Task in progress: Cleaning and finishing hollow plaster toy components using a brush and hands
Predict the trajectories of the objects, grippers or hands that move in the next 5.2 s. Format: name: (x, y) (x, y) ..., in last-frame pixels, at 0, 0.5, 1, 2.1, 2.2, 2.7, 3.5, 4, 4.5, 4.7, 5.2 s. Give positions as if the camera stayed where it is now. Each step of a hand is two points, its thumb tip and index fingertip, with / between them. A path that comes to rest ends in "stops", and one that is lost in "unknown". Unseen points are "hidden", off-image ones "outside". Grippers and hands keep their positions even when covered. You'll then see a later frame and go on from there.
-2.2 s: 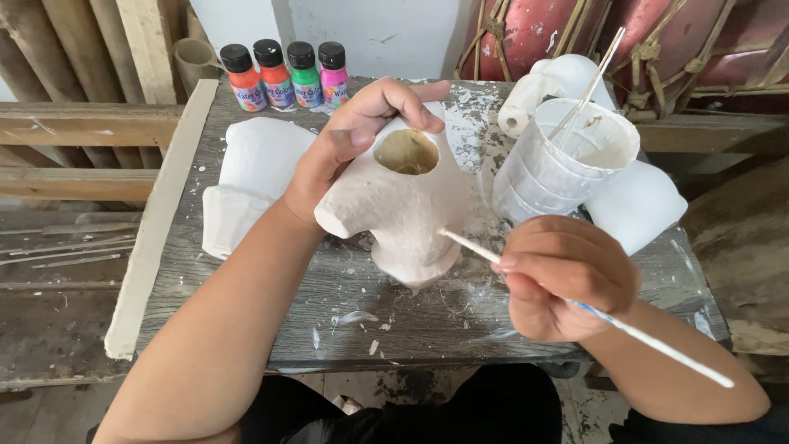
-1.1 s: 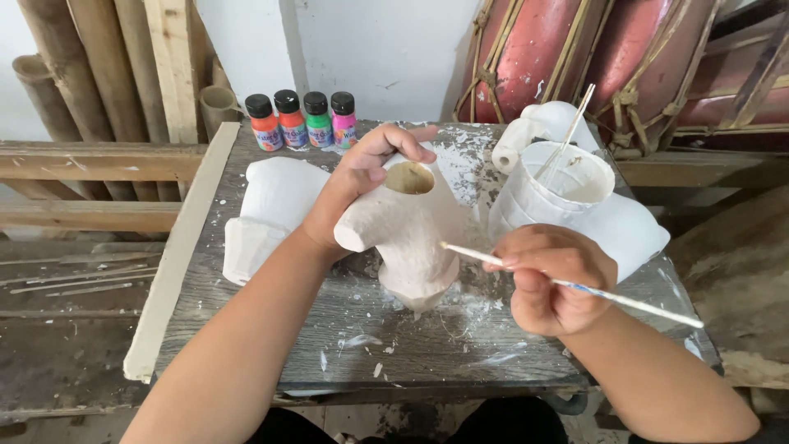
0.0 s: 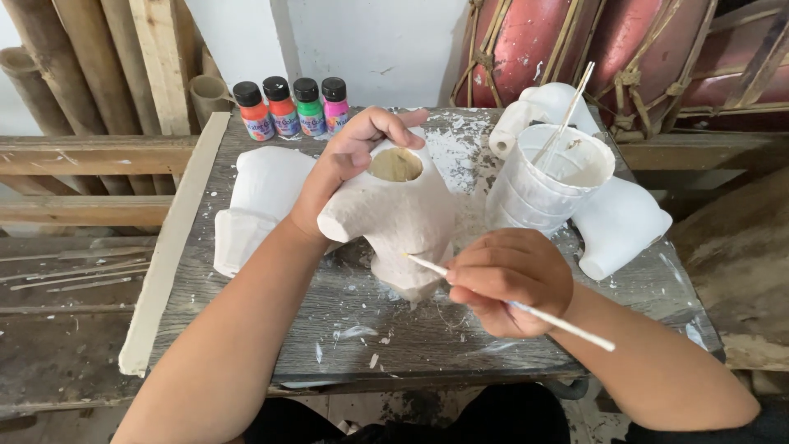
thin white paintbrush with blue label: (509, 301) (517, 297) (558, 275) (535, 294) (516, 315) (518, 311) (556, 277) (563, 243) (549, 183) (588, 237) (577, 265)
right hand: (454, 287)/(449, 288) (468, 284)/(462, 284) (498, 257)/(486, 252) (492, 285)/(474, 272) (473, 301)/(456, 290) (477, 292)/(461, 281) (502, 261)/(486, 251) (514, 236)/(494, 236) (519, 192)/(499, 200) (530, 231)/(514, 221) (511, 252)/(500, 244)

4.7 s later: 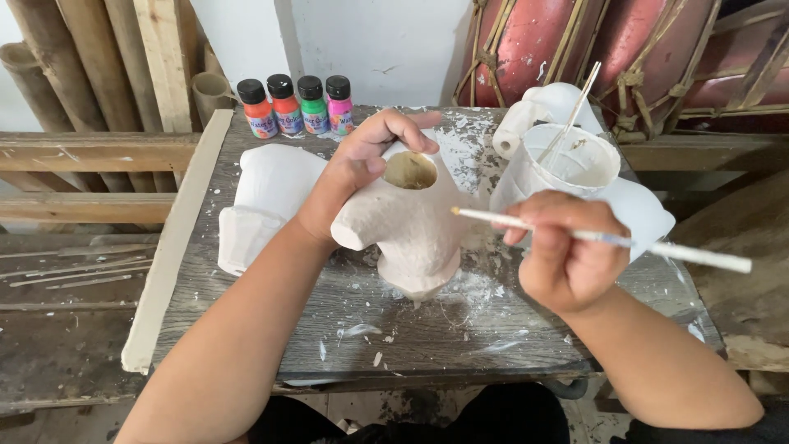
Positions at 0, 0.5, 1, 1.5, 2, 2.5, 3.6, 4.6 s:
thin white paintbrush with blue label: (595, 237) (584, 265) (565, 299) (572, 275) (568, 259) (679, 155) (525, 240) (591, 237)
hollow white plaster torso: (404, 217) (404, 216) (404, 215) (402, 216) (401, 214) (403, 216) (429, 236) (441, 241)
left hand: (377, 162)/(413, 141) (375, 161)/(413, 142) (376, 162)/(412, 142) (375, 160)/(411, 142) (376, 161)/(412, 142) (383, 157)/(418, 150) (356, 133)/(403, 124) (461, 264)/(437, 232)
right hand: (538, 230)/(522, 221) (518, 252)/(507, 244) (498, 279)/(488, 270) (507, 259)/(495, 248) (510, 247)/(497, 239) (635, 141)/(611, 144) (457, 259)/(502, 238) (579, 288)/(572, 244)

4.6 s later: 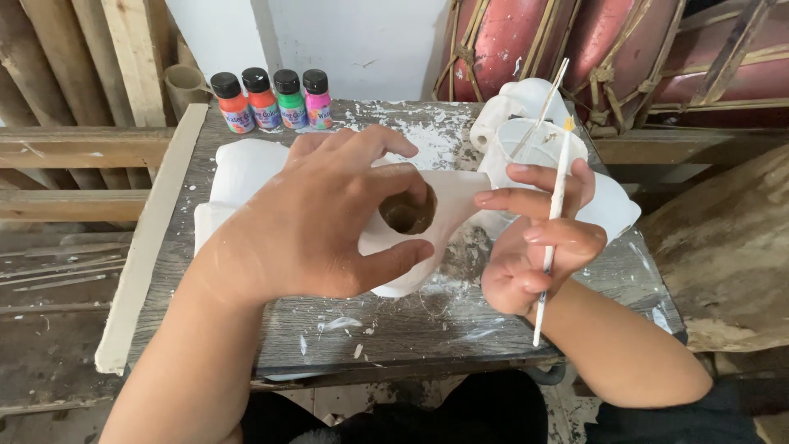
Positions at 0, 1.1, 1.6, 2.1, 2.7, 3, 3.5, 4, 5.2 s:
thin white paintbrush with blue label: (554, 228) (570, 221) (586, 207) (622, 197) (642, 209) (636, 213) (627, 212) (605, 219) (521, 190)
hollow white plaster torso: (413, 234) (418, 235) (411, 240) (418, 216) (439, 99) (457, 84) (445, 97) (444, 89) (444, 89)
hollow white plaster torso: (356, 180) (356, 180) (356, 180) (356, 180) (356, 180) (356, 180) (356, 180) (356, 180) (413, 181)
left hand: (431, 257)/(409, 226) (376, 200)/(377, 193) (381, 205)/(361, 196) (408, 174)/(399, 169) (442, 82)/(421, 39) (455, 65)/(444, 12) (451, 63)/(442, 59) (417, 64)/(423, 31) (428, 224)/(358, 149)
right hand: (542, 277)/(537, 235) (561, 253)/(554, 224) (573, 234)/(568, 210) (609, 232)/(601, 205) (632, 232)/(623, 210) (624, 241)/(602, 221) (615, 242)/(601, 218) (593, 244)/(576, 225) (441, 223)/(496, 192)

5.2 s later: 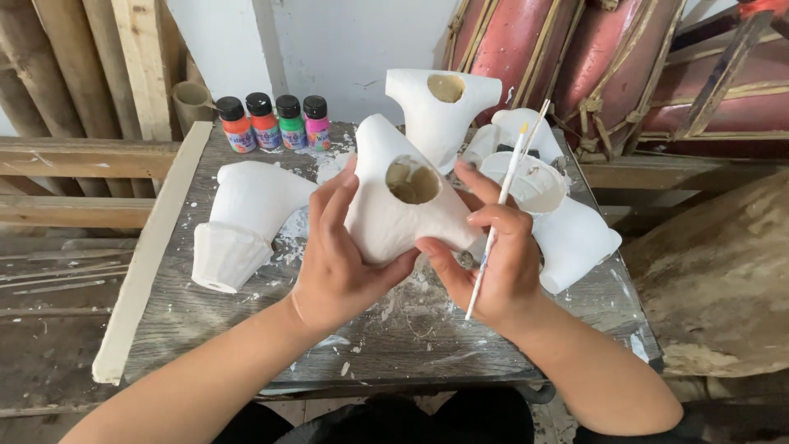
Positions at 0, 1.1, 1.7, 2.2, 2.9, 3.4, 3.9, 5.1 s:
thin white paintbrush with blue label: (497, 222) (608, 173) (542, 158) (500, 183) (519, 180) (511, 193) (508, 192) (504, 189)
hollow white plaster torso: (401, 207) (390, 220) (400, 240) (398, 228) (400, 216) (405, 216) stops
left hand: (414, 247)/(348, 179) (385, 254)/(365, 191) (399, 296)/(379, 205) (411, 283)/(380, 206) (398, 263)/(381, 194) (402, 261)/(382, 193) (403, 262)/(385, 198) (403, 261)/(386, 199)
right hand: (424, 249)/(474, 224) (610, 166)/(618, 147) (526, 162)/(516, 165) (501, 195)/(489, 204) (518, 201)/(499, 208) (514, 205)/(499, 216) (508, 207)/(498, 212) (507, 206)/(488, 218)

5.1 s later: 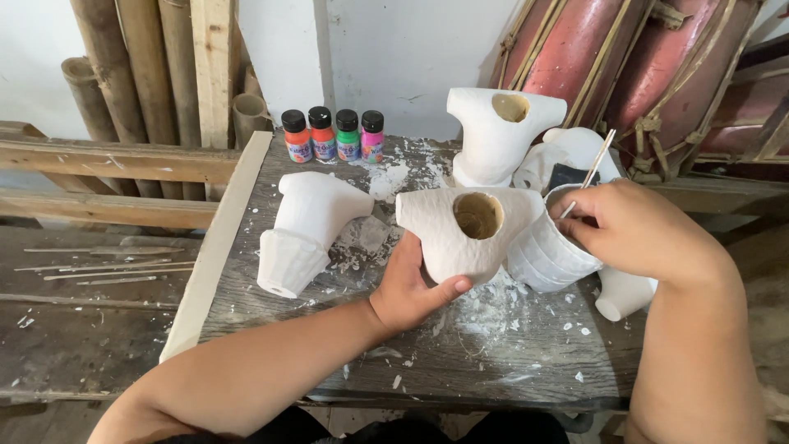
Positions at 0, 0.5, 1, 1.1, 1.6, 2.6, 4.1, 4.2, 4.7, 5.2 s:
thin white paintbrush with blue label: (568, 210) (565, 220) (569, 221) (570, 216) (569, 211) (660, 164) (619, 186) (627, 184) (616, 185) (594, 176)
hollow white plaster torso: (467, 232) (467, 232) (467, 233) (466, 231) (464, 231) (460, 232) (467, 278) (467, 277) (469, 279) (482, 267)
left hand: (467, 278)/(447, 214) (467, 278)/(452, 214) (466, 277)/(445, 212) (466, 277)/(445, 210) (465, 277)/(449, 213) (466, 279)/(453, 221) (464, 332)/(461, 242) (465, 332)/(462, 241) (466, 328)/(456, 242) (455, 290)/(431, 213)
right hand: (571, 227)/(548, 238) (570, 231)/(548, 241) (568, 232)/(555, 241) (572, 232)/(557, 236) (574, 226)/(558, 238) (683, 147)/(680, 153) (615, 177)/(625, 161) (613, 180)/(624, 164) (627, 168)/(622, 156) (621, 157)/(607, 151)

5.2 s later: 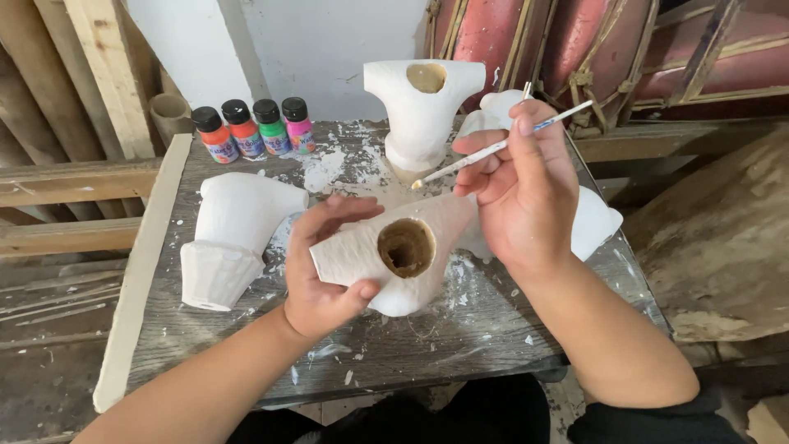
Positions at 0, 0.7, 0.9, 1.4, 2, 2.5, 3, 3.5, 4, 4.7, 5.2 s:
thin white paintbrush with blue label: (503, 144) (527, 146) (525, 147) (514, 146) (536, 141) (559, 129) (550, 134) (553, 131) (559, 131) (550, 131) (572, 126)
hollow white plaster torso: (401, 255) (386, 244) stops
left hand: (374, 284)/(338, 207) (323, 240)/(341, 212) (319, 244)/(340, 202) (351, 276)/(330, 206) (360, 281)/(318, 215) (355, 277)/(319, 215) stops
right hand: (524, 122)/(513, 117) (497, 146)/(513, 136) (500, 145)/(517, 132) (486, 149)/(501, 135) (495, 146)/(514, 133) (513, 135)/(527, 120) (507, 139)/(522, 124) (505, 136)/(526, 120) (510, 134)/(530, 119) (511, 133)/(523, 119) (524, 128)/(533, 117)

